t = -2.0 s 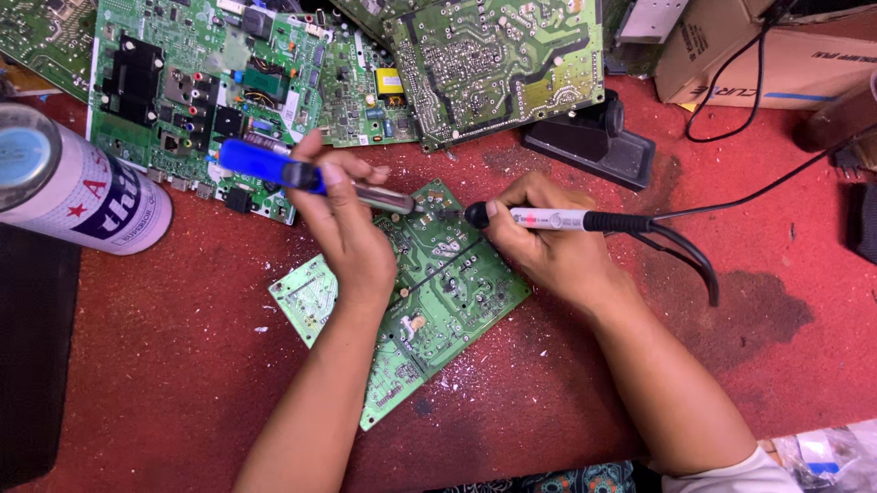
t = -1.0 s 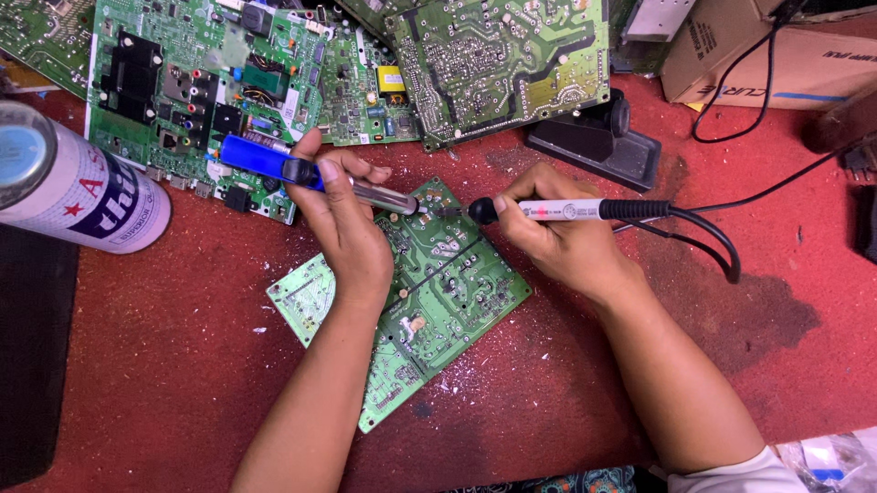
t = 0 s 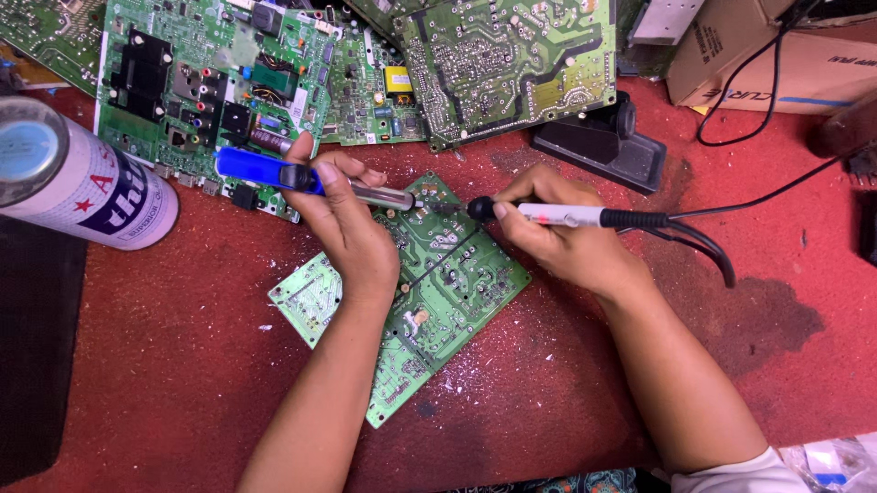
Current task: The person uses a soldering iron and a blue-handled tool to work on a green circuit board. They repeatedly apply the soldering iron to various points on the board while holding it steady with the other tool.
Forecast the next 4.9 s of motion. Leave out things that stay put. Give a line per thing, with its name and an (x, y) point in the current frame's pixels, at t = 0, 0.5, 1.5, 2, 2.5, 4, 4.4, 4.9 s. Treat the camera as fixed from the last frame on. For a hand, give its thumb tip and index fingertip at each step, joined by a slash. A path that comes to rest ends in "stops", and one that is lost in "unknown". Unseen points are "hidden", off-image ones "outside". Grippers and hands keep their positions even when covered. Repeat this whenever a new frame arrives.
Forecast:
white and black soldering iron: (555, 215) (568, 175) (568, 172) (562, 171) (562, 182) (637, 137) (618, 140) (559, 172)
blue-handled desoldering pump: (311, 179) (306, 178) (307, 177) (309, 174) (311, 174) (484, 143) (298, 161) (201, 226)
left hand: (323, 172)/(308, 142) (317, 170)/(297, 142) (318, 167)/(298, 139) (320, 166)/(300, 137) (324, 167)/(301, 137) (489, 159)/(482, 107) (236, 149)/(314, 131) (156, 208)/(148, 167)
right hand: (501, 207)/(503, 208) (535, 161)/(528, 182) (536, 157)/(527, 175) (513, 160)/(518, 182) (509, 173)/(514, 187) (601, 116)/(594, 141) (590, 119)/(587, 143) (544, 150)/(525, 174)

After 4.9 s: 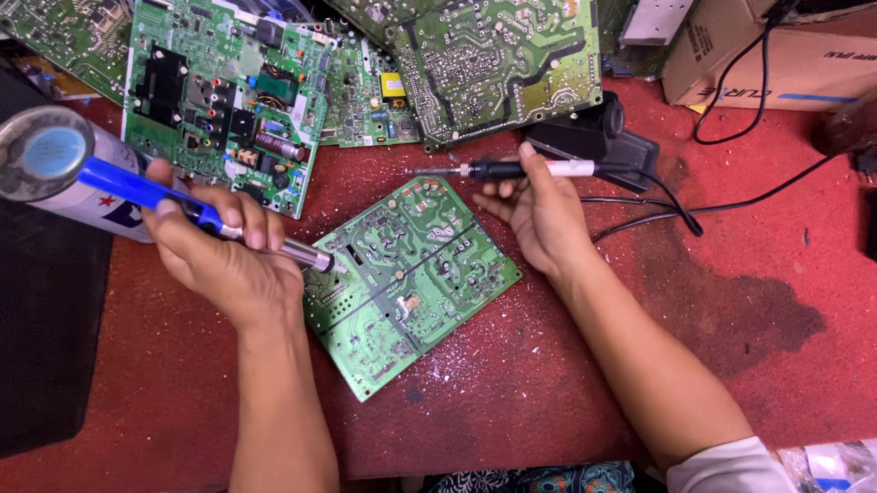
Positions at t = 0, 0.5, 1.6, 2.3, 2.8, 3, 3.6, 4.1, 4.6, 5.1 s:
white and black soldering iron: (541, 168) (549, 206) (570, 245) (558, 273) (555, 254) (557, 249) (559, 246) (564, 241) stops
blue-handled desoldering pump: (206, 216) (234, 211) (331, 198) (338, 196) (340, 195) (340, 195) (338, 194) (343, 192) stops
left hand: (165, 199)/(160, 163) (190, 206)/(214, 166) (308, 187)/(329, 165) (328, 191)/(343, 166) (337, 190)/(348, 164) stops
right hand: (526, 147)/(509, 170) (537, 189)/(508, 201) (520, 226)/(527, 225) (507, 247)/(518, 244) (508, 229)/(520, 238) stops

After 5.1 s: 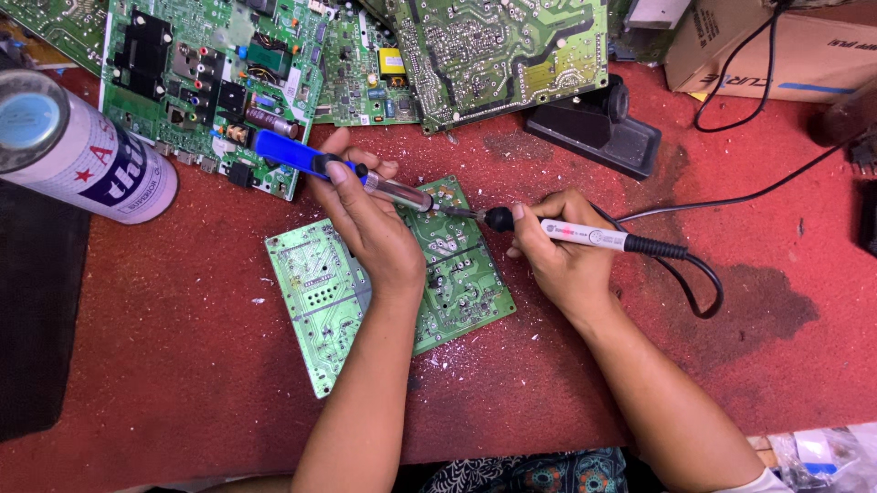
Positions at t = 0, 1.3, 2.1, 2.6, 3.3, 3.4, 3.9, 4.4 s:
white and black soldering iron: (570, 231) (593, 218) (583, 223) (586, 224) (604, 219) (605, 221) (570, 237) (559, 235)
blue-handled desoldering pump: (343, 170) (155, 216) (226, 175) (320, 165) (319, 168) (312, 169) (268, 169) (277, 167)
left hand: (331, 173)/(339, 140) (130, 213)/(96, 176) (223, 166)/(218, 140) (333, 162)/(324, 130) (334, 159)/(325, 130) (327, 162)/(318, 132) (272, 160)/(271, 136) (283, 159)/(283, 135)
right hand: (514, 209)/(523, 222) (553, 195)/(559, 212) (542, 200)/(544, 208) (545, 203)/(547, 215) (564, 194)/(569, 214) (563, 196)/(569, 217) (524, 220)/(528, 224) (514, 218)/(516, 224)

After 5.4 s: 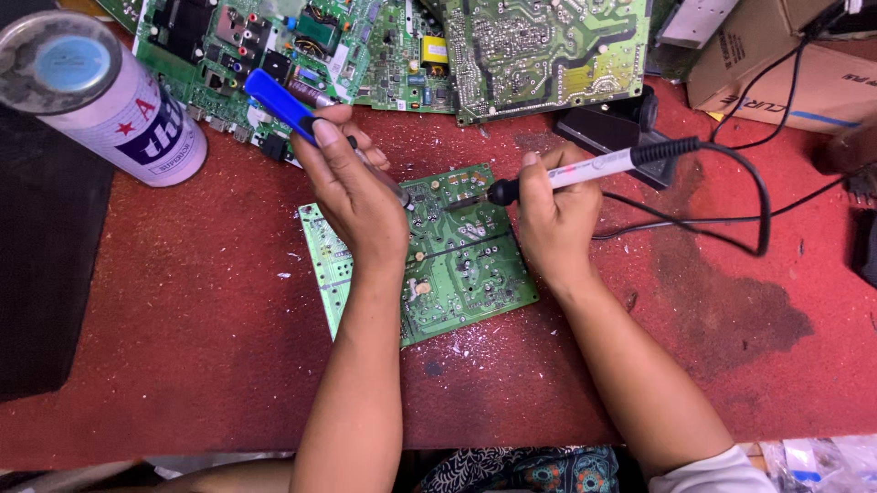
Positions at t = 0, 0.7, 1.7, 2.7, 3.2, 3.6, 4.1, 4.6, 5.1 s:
white and black soldering iron: (573, 173) (562, 174) (558, 177) (576, 248) (582, 229) (579, 241) (581, 225) (580, 231) (580, 223)
right hand: (535, 156)/(532, 183) (523, 157)/(522, 185) (519, 158)/(519, 188) (518, 242)/(519, 222) (529, 229)/(525, 209) (524, 237)/(524, 218) (551, 222)/(527, 207) stops

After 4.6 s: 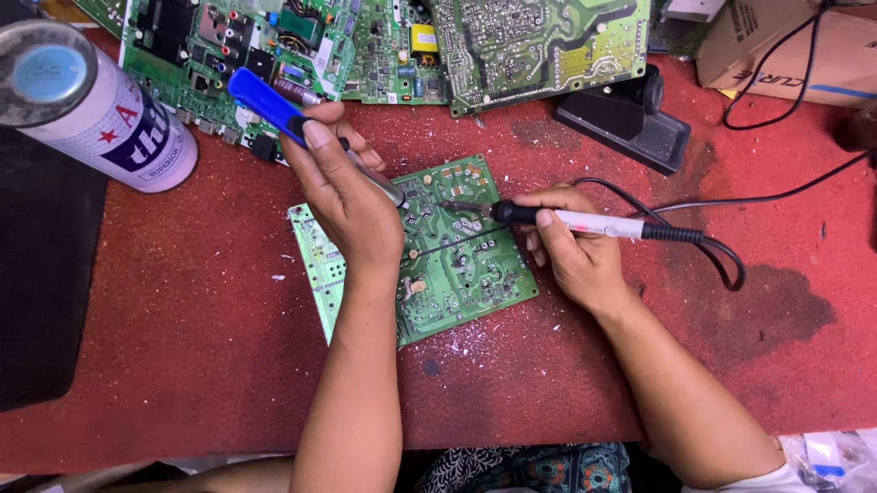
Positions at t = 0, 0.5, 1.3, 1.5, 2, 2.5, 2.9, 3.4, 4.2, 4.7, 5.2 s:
white and black soldering iron: (578, 222) (578, 213) (576, 214) (583, 200) (583, 200) (581, 199) (581, 199) (578, 199) (579, 196) (578, 182) (576, 197)
right hand: (545, 212)/(525, 200) (544, 211)/(527, 200) (543, 207)/(525, 202) (551, 189)/(529, 189) (554, 188)/(532, 189) (551, 188)/(531, 188) (549, 187)/(529, 188) (537, 190)/(523, 188) (534, 189)/(521, 186) (538, 177)/(523, 177) (531, 193)/(521, 186)

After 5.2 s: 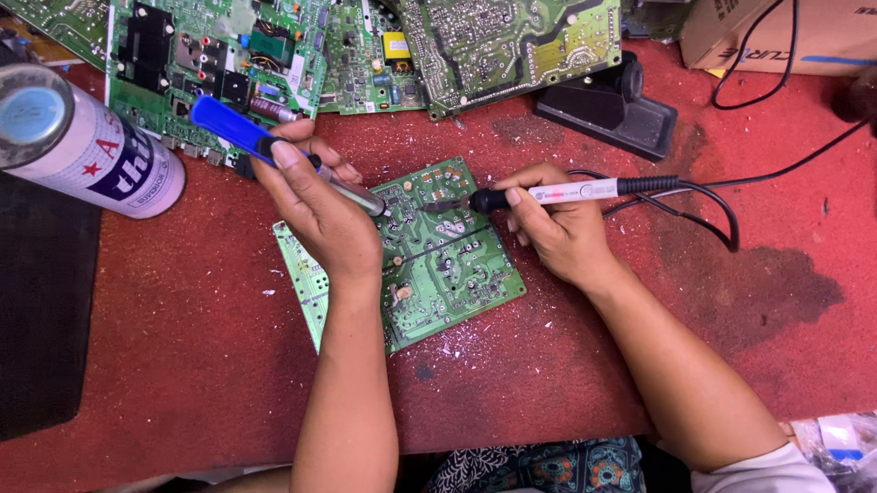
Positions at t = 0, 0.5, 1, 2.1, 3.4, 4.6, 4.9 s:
right hand: (511, 192)/(501, 186) (510, 199)/(499, 189) (511, 193)/(502, 184) (528, 195)/(509, 196) (511, 200)/(502, 195) stops

